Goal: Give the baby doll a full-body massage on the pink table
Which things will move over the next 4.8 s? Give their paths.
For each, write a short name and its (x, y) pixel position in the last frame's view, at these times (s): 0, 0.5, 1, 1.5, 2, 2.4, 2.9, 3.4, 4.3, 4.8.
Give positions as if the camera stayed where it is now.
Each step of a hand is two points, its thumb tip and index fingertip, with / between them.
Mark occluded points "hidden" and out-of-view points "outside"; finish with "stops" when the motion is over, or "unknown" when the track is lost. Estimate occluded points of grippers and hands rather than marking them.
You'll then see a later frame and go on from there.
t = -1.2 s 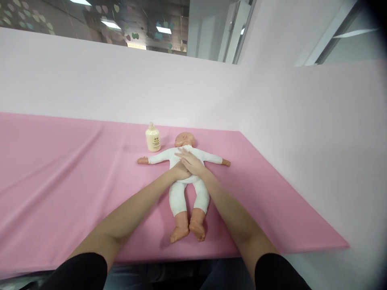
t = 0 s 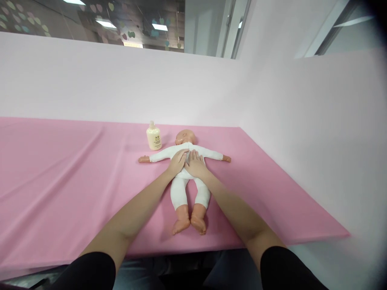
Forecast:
left hand: (185, 153)/(190, 151) (183, 154)/(185, 147) (184, 154)/(183, 146) (190, 164)/(195, 161) (189, 159)/(189, 166) (187, 157)/(192, 157) (181, 153)/(184, 147) (179, 153)/(176, 146) (172, 154)/(168, 151) (166, 153)/(163, 154)
right hand: (185, 162)/(190, 152) (182, 167)/(178, 169) (185, 161)/(189, 171) (188, 152)/(182, 155) (188, 154)/(187, 146) (190, 156)/(195, 149) (180, 167)/(175, 166) (185, 161)/(187, 171) (198, 153)/(201, 149) (208, 154)/(209, 151)

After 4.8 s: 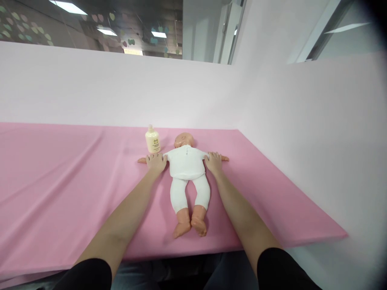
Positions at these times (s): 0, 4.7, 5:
left hand: (165, 156)/(162, 157) (186, 164)/(187, 166) (186, 162)/(186, 164)
right hand: (206, 156)/(208, 153) (192, 162)/(192, 165) (192, 161)/(190, 162)

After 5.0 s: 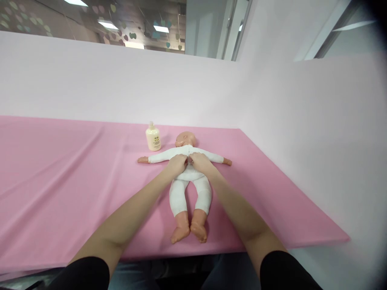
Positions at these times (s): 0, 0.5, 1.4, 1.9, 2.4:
left hand: (186, 161)/(186, 163) (187, 160)/(187, 161) (187, 157)/(187, 154) stops

